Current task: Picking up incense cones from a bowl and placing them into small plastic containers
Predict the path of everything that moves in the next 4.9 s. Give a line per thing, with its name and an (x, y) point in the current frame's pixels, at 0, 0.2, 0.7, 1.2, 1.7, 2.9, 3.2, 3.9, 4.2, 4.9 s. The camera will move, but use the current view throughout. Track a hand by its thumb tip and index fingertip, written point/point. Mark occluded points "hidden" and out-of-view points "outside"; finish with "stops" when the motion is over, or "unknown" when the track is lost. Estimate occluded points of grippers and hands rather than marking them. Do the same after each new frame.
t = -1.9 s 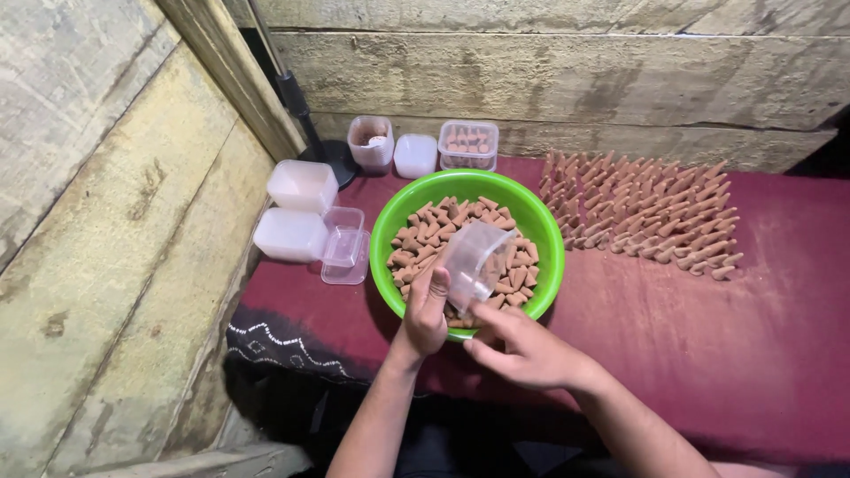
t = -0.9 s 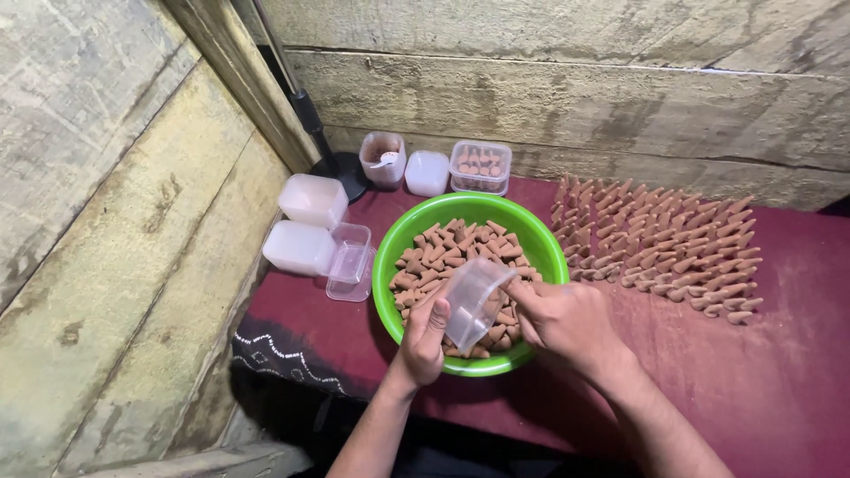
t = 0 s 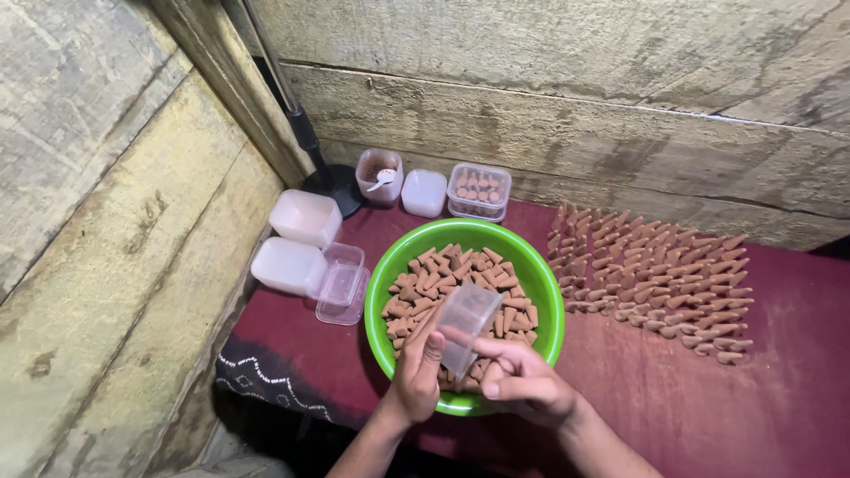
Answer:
small clear plastic container: (466, 327) (474, 327) (470, 324) (483, 303) (500, 320) (491, 303) (485, 298) (457, 282) (469, 300) (619, 380)
left hand: (435, 333)/(459, 297) (446, 331)/(463, 293) (443, 321)/(474, 321) (453, 311)/(470, 268) (471, 320)/(489, 284) (456, 295)/(495, 313) (444, 292)/(485, 302) (430, 284)/(446, 249) (463, 326)/(441, 266) (598, 412)/(574, 329)
right hand: (486, 391)/(446, 335) (518, 373)/(461, 309) (506, 341)/(496, 308) (468, 389)/(483, 390) (533, 358)/(484, 297) (493, 336)/(469, 289) (505, 307)/(496, 288) (489, 342)/(490, 343) (500, 340)/(492, 342) (637, 412)/(638, 405)

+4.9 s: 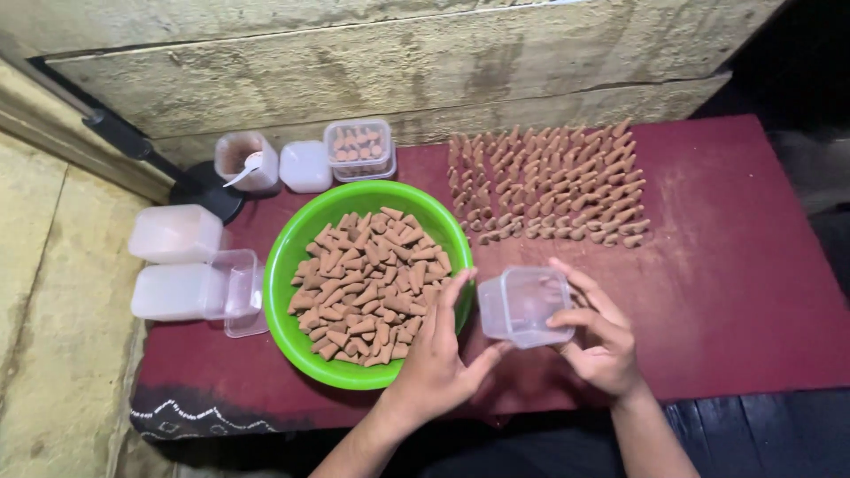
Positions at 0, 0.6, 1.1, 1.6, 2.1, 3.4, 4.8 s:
small clear plastic container: (526, 307) (558, 292) (571, 296) (568, 299) (572, 303) stops
brown incense cone: (634, 240) (634, 240) (634, 240) (634, 240) (634, 240) (596, 282) (589, 287)
left hand: (509, 347)/(468, 273) (427, 343)/(453, 292) (551, 336)/(552, 304) (561, 323)/(577, 277) (557, 319)/(568, 267) (555, 319)/(563, 260) (567, 331)/(570, 263)
right hand: (547, 333)/(547, 325) (580, 324)/(586, 319) (600, 319)/(605, 318) (592, 322)/(599, 312) (644, 251)/(647, 239) (610, 281)/(605, 279) (664, 222)/(667, 221)

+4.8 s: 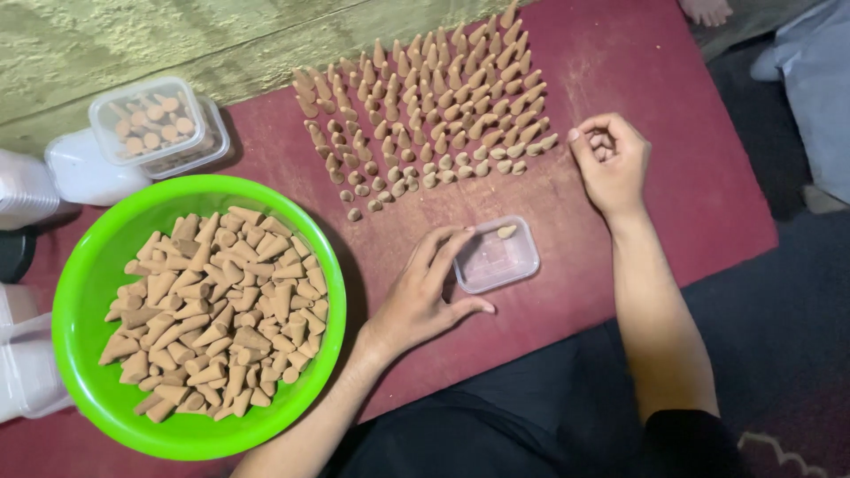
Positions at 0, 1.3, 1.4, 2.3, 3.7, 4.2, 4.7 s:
brown incense cone: (430, 179) (430, 179) (430, 179) (430, 179) (489, 235) stops
left hand: (487, 302)/(474, 228) (398, 234)/(403, 222) (425, 238)/(431, 223) (500, 252)/(505, 230) (495, 241)/(489, 227) (501, 248)/(499, 231) (488, 250)/(495, 224)

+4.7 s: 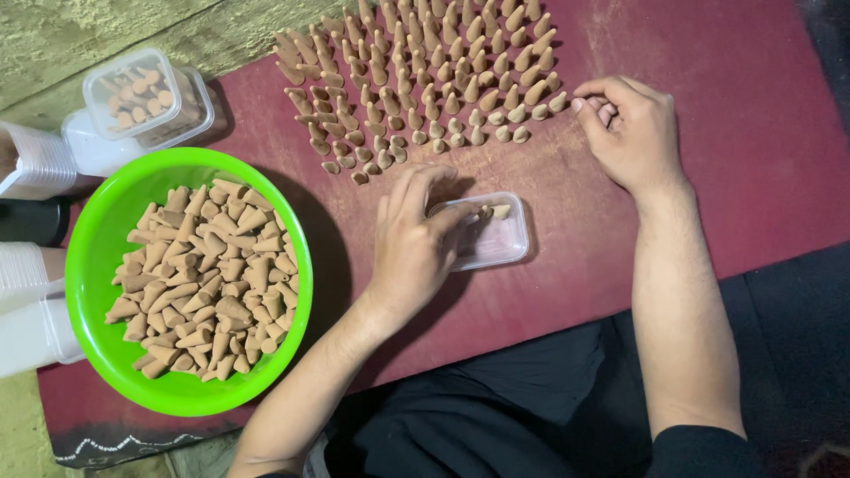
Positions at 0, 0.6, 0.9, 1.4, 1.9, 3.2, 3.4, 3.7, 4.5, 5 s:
brown incense cone: (440, 146) (440, 146) (440, 146) (441, 144) (457, 219) stops
left hand: (467, 230)/(473, 200) (448, 193)/(443, 170) (416, 167)/(407, 142) (437, 151)/(431, 135) (464, 226)/(448, 208) (405, 157)/(382, 142) (402, 152)/(387, 141) (402, 157)/(391, 157) (431, 245)/(442, 229) (448, 234)/(437, 230)

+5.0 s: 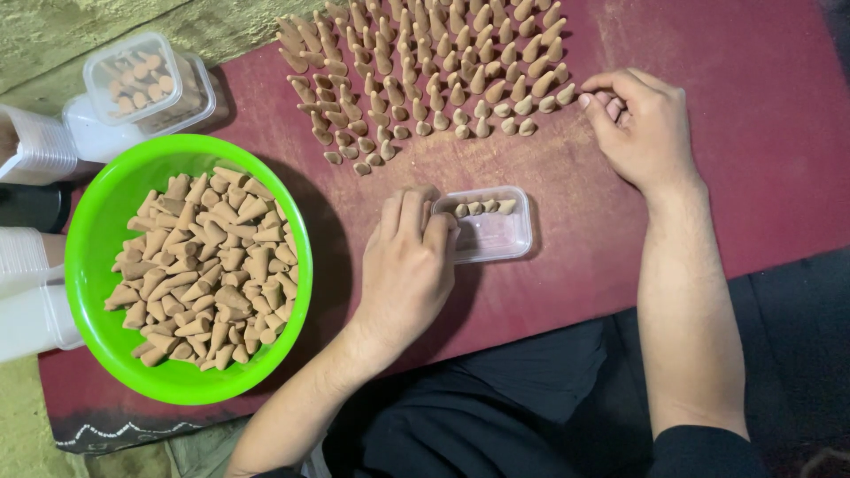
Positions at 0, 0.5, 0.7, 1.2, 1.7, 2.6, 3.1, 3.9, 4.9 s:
brown incense cone: (386, 151) (386, 151) (386, 151) (390, 147) (418, 174) (464, 221) stops
left hand: (450, 228)/(439, 223) (416, 184)/(411, 176) (380, 159)/(374, 141) (379, 156)/(381, 132) (424, 218)/(431, 204) (453, 224)/(459, 213) (369, 165)/(355, 141) (462, 232)/(468, 209) (377, 185)/(374, 160)

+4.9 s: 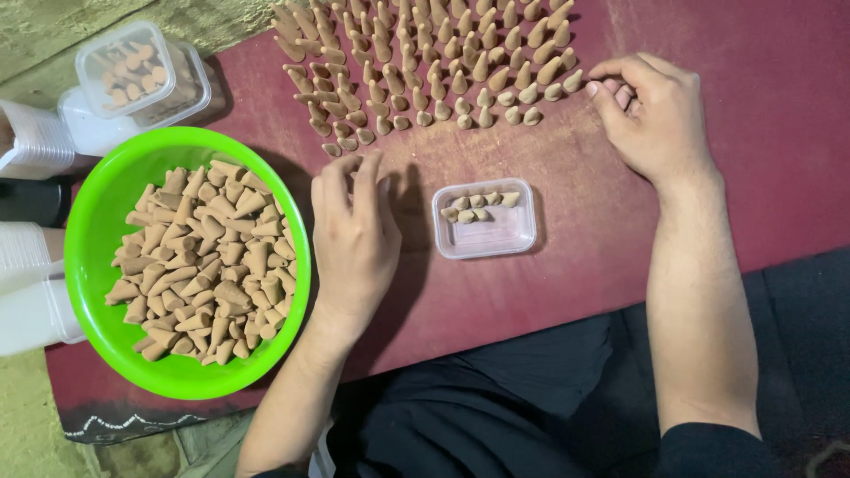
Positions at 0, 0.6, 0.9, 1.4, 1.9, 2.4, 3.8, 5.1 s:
brown incense cone: (572, 81) (572, 81) (572, 81) (572, 81) (572, 81) (570, 86) (496, 211) (465, 209)
brown incense cone: (533, 116) (533, 116) (533, 116) (533, 116) (533, 116) (533, 116) (533, 116) (517, 215)
left hand: (375, 178)/(371, 152) (365, 171)/(367, 157) (463, 224)/(486, 221) (491, 221)/(493, 220) (476, 216)/(470, 198) (414, 201)/(412, 189) (400, 203)/(397, 185) (391, 198)/(392, 179)
right hand: (597, 85)/(589, 80) (598, 85)/(590, 79) (598, 86)/(591, 80) (597, 87)/(591, 79) (602, 82)/(594, 71) (573, 89)/(573, 81) (502, 220)/(500, 210) (496, 218)/(496, 215)

